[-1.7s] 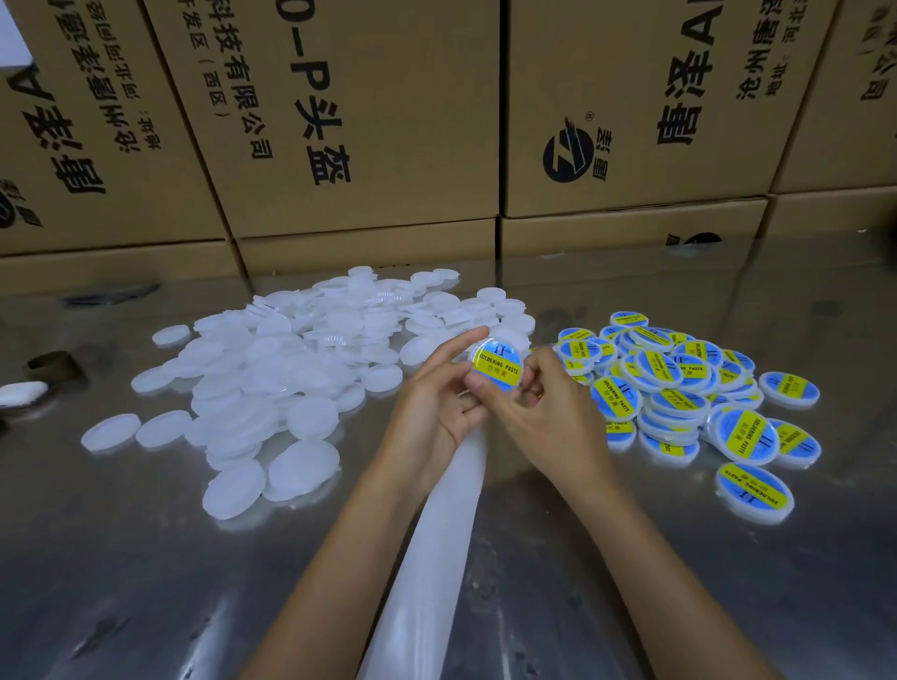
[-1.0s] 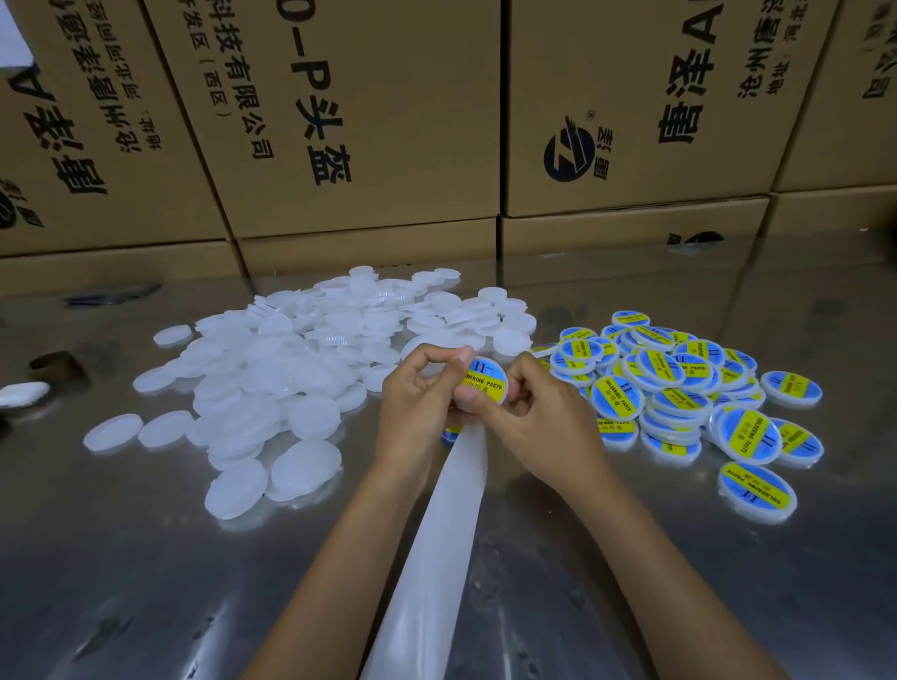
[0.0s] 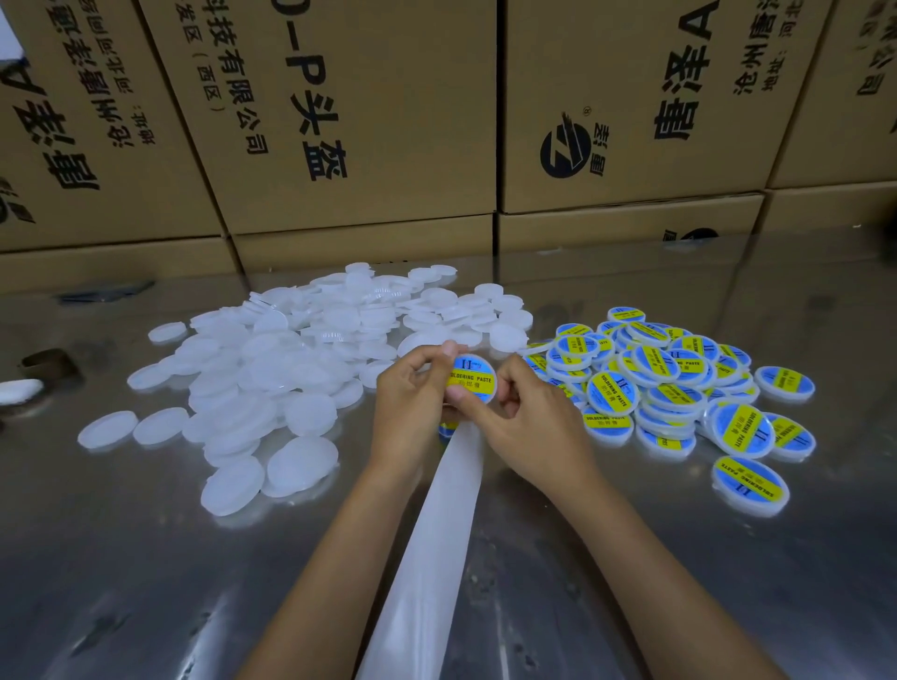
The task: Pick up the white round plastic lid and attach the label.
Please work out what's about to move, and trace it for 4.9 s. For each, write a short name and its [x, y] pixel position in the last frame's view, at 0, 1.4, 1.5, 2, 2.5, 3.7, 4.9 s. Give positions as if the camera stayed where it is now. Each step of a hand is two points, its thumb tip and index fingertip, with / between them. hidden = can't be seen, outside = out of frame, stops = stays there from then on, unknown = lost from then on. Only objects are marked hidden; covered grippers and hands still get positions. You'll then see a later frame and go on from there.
white round lid with label: [471, 379] [494, 361] [551, 341] [575, 346] stops
white round plastic lid: hidden hidden hidden [413, 346] [426, 345] [425, 364] [458, 373]
left hand: [453, 346]/[468, 354] [423, 332]/[447, 331] [409, 340]/[432, 332] [361, 377]/[376, 361] [419, 365]/[407, 335] [415, 371]/[426, 366] [448, 376]/[457, 370]
right hand: [451, 392]/[509, 405] [509, 351]/[520, 405] [561, 348]/[543, 386] [581, 375]/[564, 371] [542, 386]/[520, 390] [498, 415]/[481, 366] [451, 427]/[488, 413]

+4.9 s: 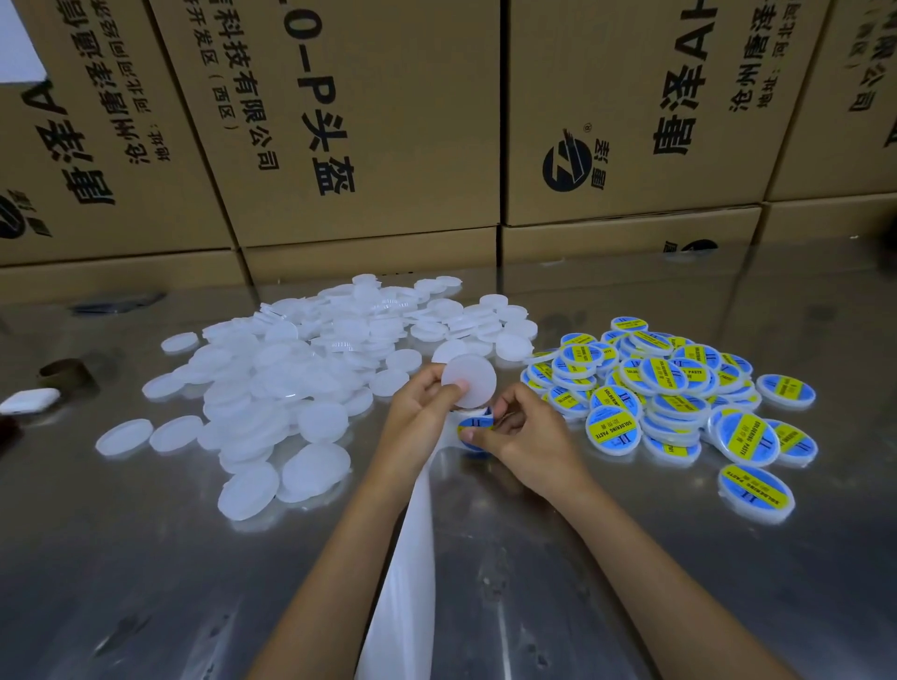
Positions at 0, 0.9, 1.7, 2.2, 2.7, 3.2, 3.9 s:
white round plastic lid: [468, 381] [467, 379] [485, 376] [491, 377] [490, 369] [483, 386] [487, 390]
round blue and yellow label: [476, 429] [499, 452] [491, 378] [495, 378] [491, 369] [483, 386] [487, 390]
left hand: [457, 384]/[466, 379] [460, 381]/[467, 375] [462, 377]/[480, 341] [472, 377]/[489, 340] [467, 372]/[482, 338] [489, 380]/[483, 356] [498, 395]/[487, 360]
right hand: [460, 434]/[497, 421] [507, 459]/[517, 445] [489, 371]/[513, 365] [494, 373]/[518, 365] [475, 376]/[520, 384] [507, 359]/[516, 401] [511, 364]/[508, 419]

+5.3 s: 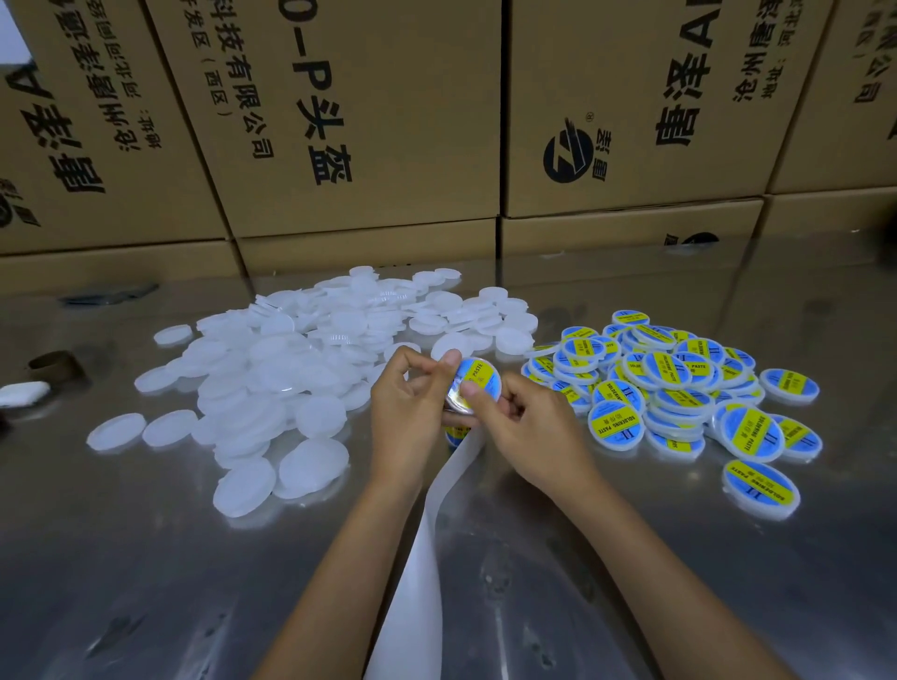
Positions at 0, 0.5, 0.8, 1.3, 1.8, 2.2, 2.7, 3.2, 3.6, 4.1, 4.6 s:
white round plastic lid: [474, 386] [481, 381] [515, 355] [618, 362] stops
round blue and yellow label: [475, 384] [481, 381] [515, 355] [618, 361] stops
white round plastic lid: [451, 346] [451, 346] [451, 346] [451, 346] [451, 346] [457, 343] [426, 321] [434, 376] [429, 374] [433, 377] [435, 380]
label roll with trailing backing strip: [458, 432] [458, 432] [458, 432] [458, 432] [458, 432] [458, 432] [458, 432] [468, 412] stops
left hand: [456, 355]/[440, 377] [477, 376]/[472, 354] [440, 352]/[452, 342] [400, 367]/[421, 358] [411, 345]/[416, 327] [453, 355]/[441, 335] [422, 317]/[425, 329] [481, 384]/[437, 351] [467, 388]/[434, 341] [475, 388]/[443, 344] [470, 391]/[442, 346]
right hand: [466, 386]/[500, 421] [490, 368]/[519, 413] [527, 354]/[530, 396] [615, 370]/[609, 369] [526, 385]/[523, 398] [521, 373]/[520, 392] [513, 381]/[508, 386] [485, 417]/[475, 377] [483, 423]/[475, 399] [460, 427]/[480, 408] [470, 431]/[481, 406]

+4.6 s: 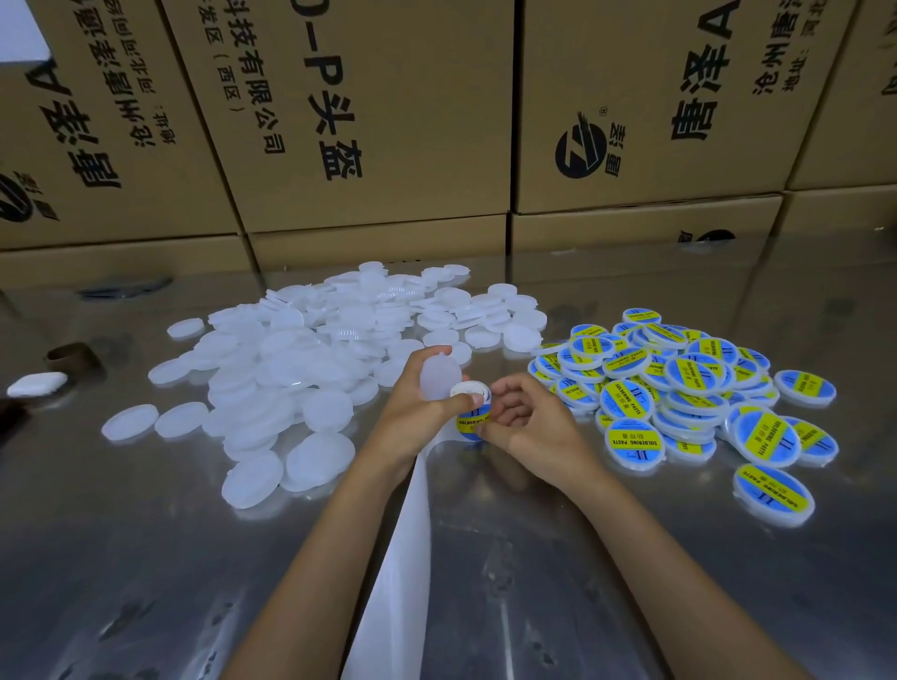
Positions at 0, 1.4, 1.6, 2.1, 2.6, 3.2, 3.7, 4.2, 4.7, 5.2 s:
white round plastic lid: [440, 377] [432, 377] [430, 376] [450, 357] [485, 368] [492, 370] [492, 364] [498, 368] [485, 381] [510, 392]
round blue and yellow label: [474, 419] [479, 422] [507, 426] [486, 366] [492, 369] [495, 370] [491, 365] [499, 369] [485, 382] [512, 393]
left hand: [476, 388]/[448, 343] [473, 384]/[438, 345] [470, 381]/[438, 344] [436, 334]/[462, 317] [474, 346]/[499, 327] [481, 351]/[505, 325] [474, 345]/[500, 326] [500, 377]/[496, 337] [469, 347]/[464, 364] [516, 405]/[516, 359]
right hand: [475, 428]/[487, 403] [482, 422]/[499, 426] [495, 408]/[516, 419] [484, 368]/[500, 378] [487, 366]/[508, 373] [487, 363]/[508, 381] [469, 376]/[516, 400] [529, 352]/[530, 398] [460, 390]/[507, 403] [529, 350]/[516, 386]

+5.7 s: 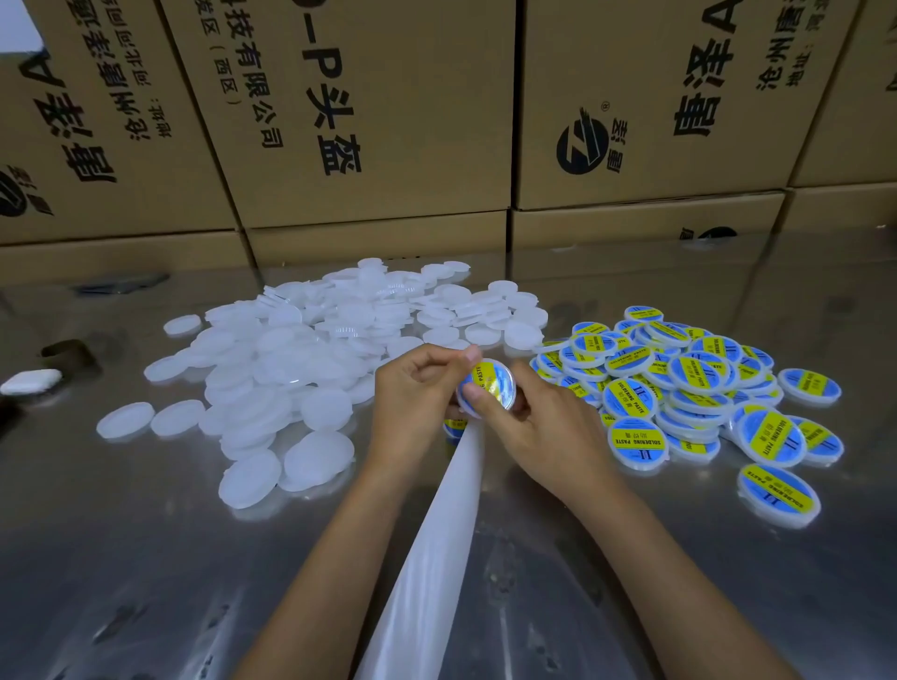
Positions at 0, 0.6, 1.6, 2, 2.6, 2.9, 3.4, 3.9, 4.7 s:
white round plastic lid: [486, 387] [510, 354] [636, 355] stops
round blue and yellow label: [486, 386] [510, 354] [636, 353] stops
white round plastic lid: [442, 335] [442, 335] [442, 335] [441, 323] [456, 359] [457, 351] [456, 345] [480, 357] [471, 343]
round blue and yellow label: hidden hidden hidden hidden hidden hidden [477, 410] [482, 415] [525, 367]
label roll with trailing backing strip: [457, 423] [457, 423] [457, 423] [457, 423] [472, 409] [471, 403] [470, 405] [473, 413] [472, 423]
left hand: [474, 353]/[475, 363] [471, 359]/[461, 317] [419, 339]/[431, 322] [430, 323]/[433, 323] [446, 359]/[442, 356] [448, 355]/[443, 352] [447, 353]/[445, 345] [471, 360]/[467, 356] [468, 352]/[471, 296]
right hand: [474, 386]/[508, 405] [521, 359]/[516, 396] [526, 382]/[515, 379] [525, 376]/[517, 376] [502, 408]/[478, 375] [493, 413]/[480, 393] [466, 420]/[482, 398] [464, 424]/[502, 416] [528, 365]/[544, 373]

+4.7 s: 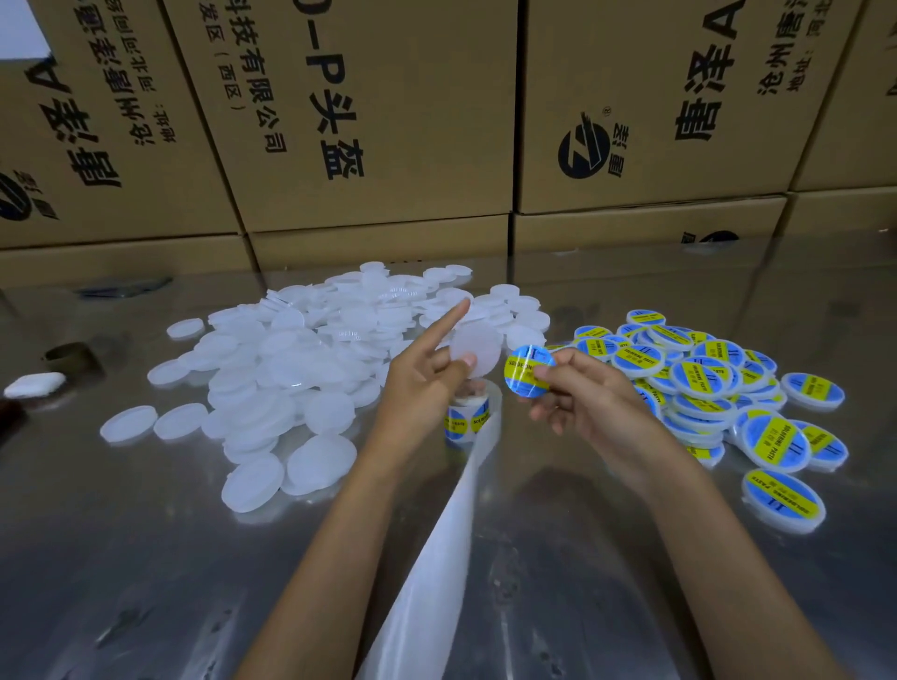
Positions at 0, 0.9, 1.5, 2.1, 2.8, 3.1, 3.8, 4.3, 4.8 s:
white round plastic lid: [475, 348] [518, 368] [514, 356] [522, 373] [523, 370] [496, 384] [497, 377] [636, 331] [636, 359]
round blue and yellow label: [528, 372] [524, 369] [517, 356] [522, 373] [523, 370] [496, 384] [497, 377] [636, 330] [636, 358]
left hand: [471, 357]/[474, 300] [501, 369]/[519, 332] [494, 360]/[511, 324] [520, 383]/[522, 342] [517, 392]/[521, 343] [490, 351]/[470, 368] [489, 361]/[487, 350] [427, 345]/[445, 333] [407, 355]/[430, 338]
right hand: [531, 370]/[547, 377] [515, 365]/[545, 375] [505, 363]/[553, 345] [552, 344]/[556, 389] [548, 353]/[554, 399] [496, 378]/[527, 401] [503, 372]/[542, 415] [633, 346]/[614, 366] [647, 356]/[625, 361]

